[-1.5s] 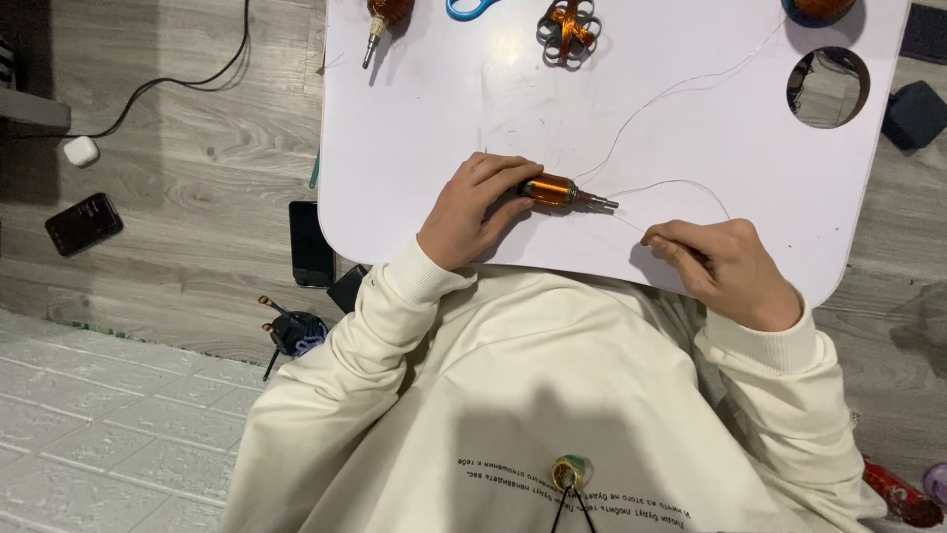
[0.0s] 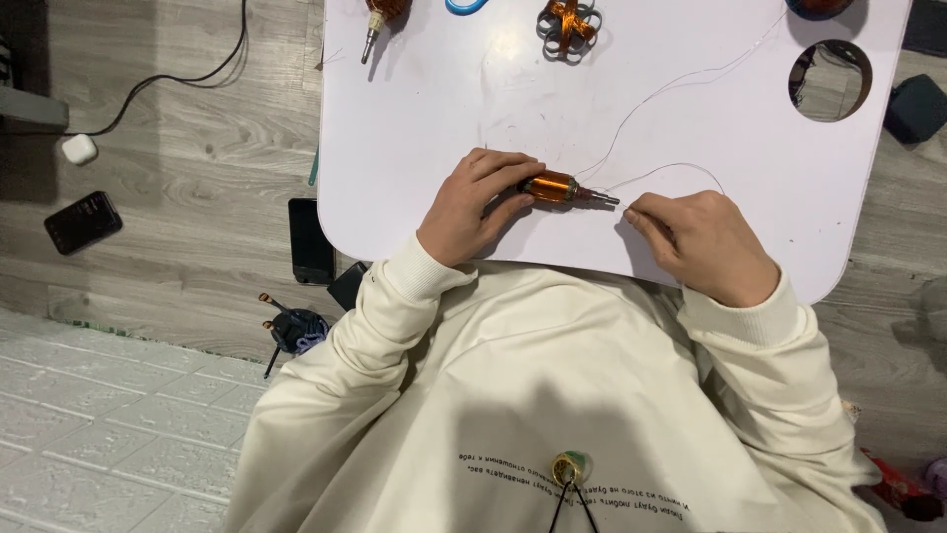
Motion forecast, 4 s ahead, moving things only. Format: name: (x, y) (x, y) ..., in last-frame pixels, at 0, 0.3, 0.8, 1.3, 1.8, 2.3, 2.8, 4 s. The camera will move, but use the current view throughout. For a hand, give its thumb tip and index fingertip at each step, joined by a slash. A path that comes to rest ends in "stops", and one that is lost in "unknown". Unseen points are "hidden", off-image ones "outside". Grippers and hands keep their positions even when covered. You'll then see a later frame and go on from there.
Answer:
thin copper wire strand: (684, 164) (678, 162) (678, 158) (678, 156) (687, 158) (684, 163) (680, 159) (653, 161)
left hand: (531, 195)/(543, 166) (533, 195)/(544, 165) (532, 194)/(544, 164) (533, 195)/(544, 164) (534, 196)/(545, 166) (533, 199)/(544, 166) (532, 198)/(543, 165) (477, 174)/(477, 173)
right hand: (637, 215)/(639, 224) (631, 225)/(626, 235) (637, 204)/(626, 211) (633, 205)/(620, 207) (627, 208)/(611, 205) (629, 225)/(608, 214) (611, 214)/(588, 206) (650, 191)/(655, 185)

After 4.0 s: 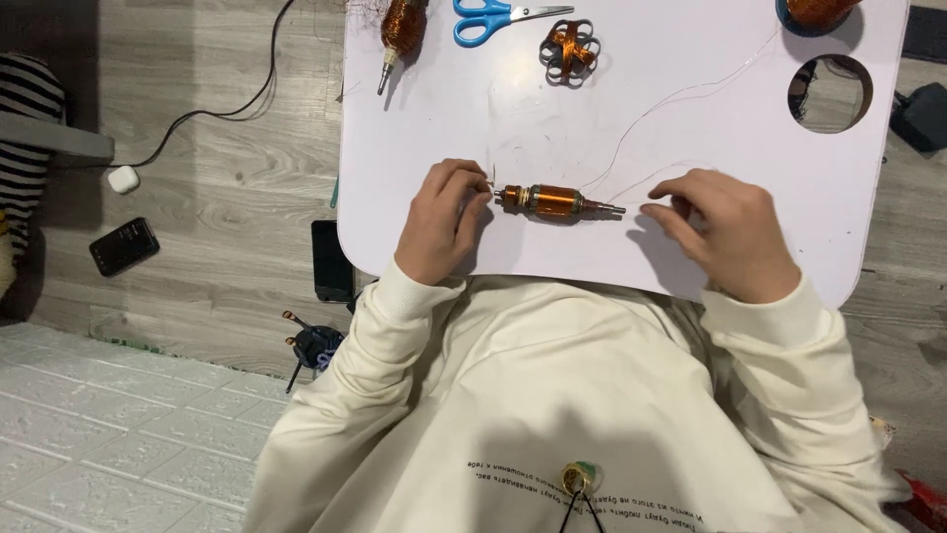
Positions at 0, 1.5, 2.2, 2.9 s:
thin copper wire strand: (651, 175) (426, 201) (622, 146) (622, 146)
left hand: (483, 191)/(483, 190) (213, 197)/(212, 198) (531, 208)/(530, 194) (525, 198)/(521, 198)
right hand: (650, 203)/(655, 197) (606, 206)/(602, 198) (608, 213)/(599, 194) (575, 211)/(579, 198)

